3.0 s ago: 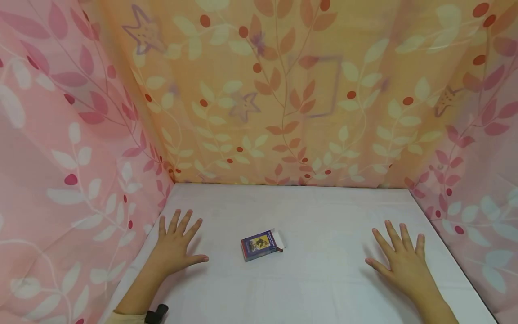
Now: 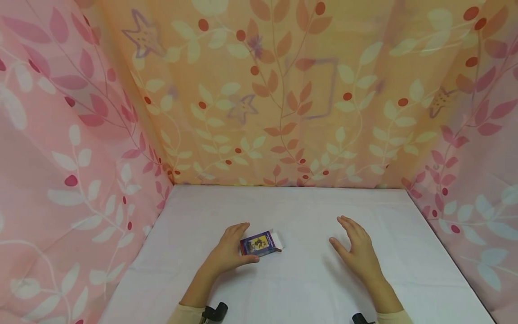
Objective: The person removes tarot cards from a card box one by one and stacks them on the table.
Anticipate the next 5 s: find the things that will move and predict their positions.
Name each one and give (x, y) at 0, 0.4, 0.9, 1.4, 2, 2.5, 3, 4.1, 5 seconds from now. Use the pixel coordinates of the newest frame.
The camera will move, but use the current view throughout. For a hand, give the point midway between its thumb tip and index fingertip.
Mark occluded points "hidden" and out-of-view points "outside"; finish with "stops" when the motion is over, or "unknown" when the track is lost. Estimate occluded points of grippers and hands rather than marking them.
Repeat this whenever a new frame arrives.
right hand: (335, 231) (327, 230) (316, 230) (306, 232) (302, 235) (300, 238) (289, 239) (276, 241) (275, 244)

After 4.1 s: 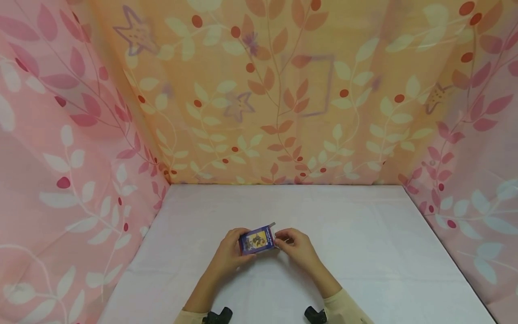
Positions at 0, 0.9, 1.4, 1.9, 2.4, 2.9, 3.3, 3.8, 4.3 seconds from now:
dark striped tarot card: hidden hidden hidden (274, 234) (274, 234) (275, 231) (278, 228) (281, 226) (286, 223)
right hand: (274, 240) (273, 243) (273, 243) (277, 240) (278, 237) (283, 231) (289, 226) (294, 221) (300, 216)

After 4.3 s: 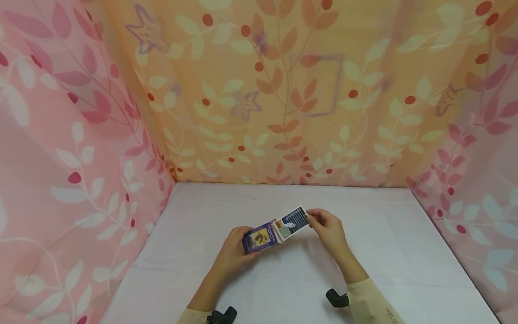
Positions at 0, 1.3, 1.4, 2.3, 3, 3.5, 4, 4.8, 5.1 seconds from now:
dark striped tarot card: (291, 223) (304, 222) (304, 223) (301, 228) stops
right hand: (307, 217) (314, 210) (314, 210) (305, 214) (302, 215) stops

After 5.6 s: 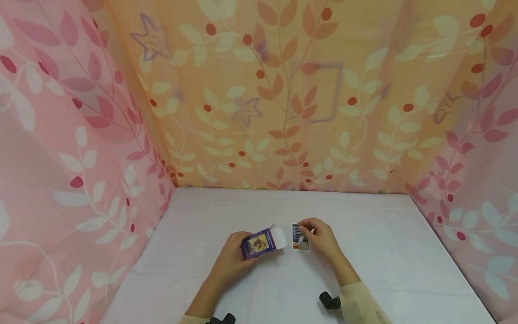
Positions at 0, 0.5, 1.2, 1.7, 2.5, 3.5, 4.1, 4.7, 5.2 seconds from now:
right hand: (298, 228) (290, 237) (284, 246) (281, 248) (278, 251) (283, 249) (288, 243) (294, 236) (299, 231)

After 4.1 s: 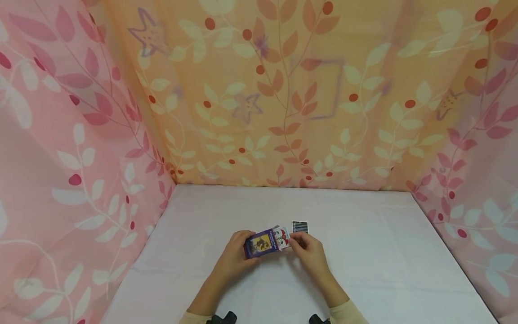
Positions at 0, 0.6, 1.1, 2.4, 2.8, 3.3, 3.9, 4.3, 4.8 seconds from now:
white tarot card with two figures: (281, 238) (285, 235) (286, 233) (292, 224) (297, 221) (300, 218) (301, 220) (302, 223) (301, 227)
right hand: (288, 241) (295, 234) (300, 229) (307, 214) (309, 209) (310, 205) (309, 205) (308, 208) (306, 213)

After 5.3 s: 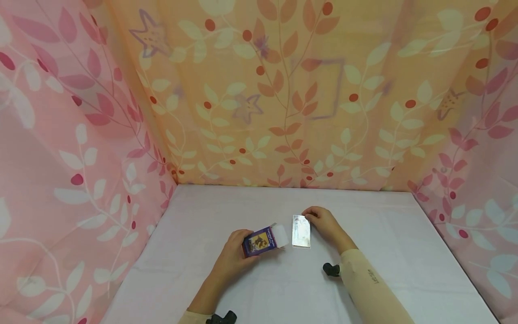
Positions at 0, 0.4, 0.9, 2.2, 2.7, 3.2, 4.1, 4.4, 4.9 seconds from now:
right hand: (304, 216) (304, 217) (304, 219) (305, 218) (303, 220) (295, 231) (285, 242) (286, 243) (282, 246)

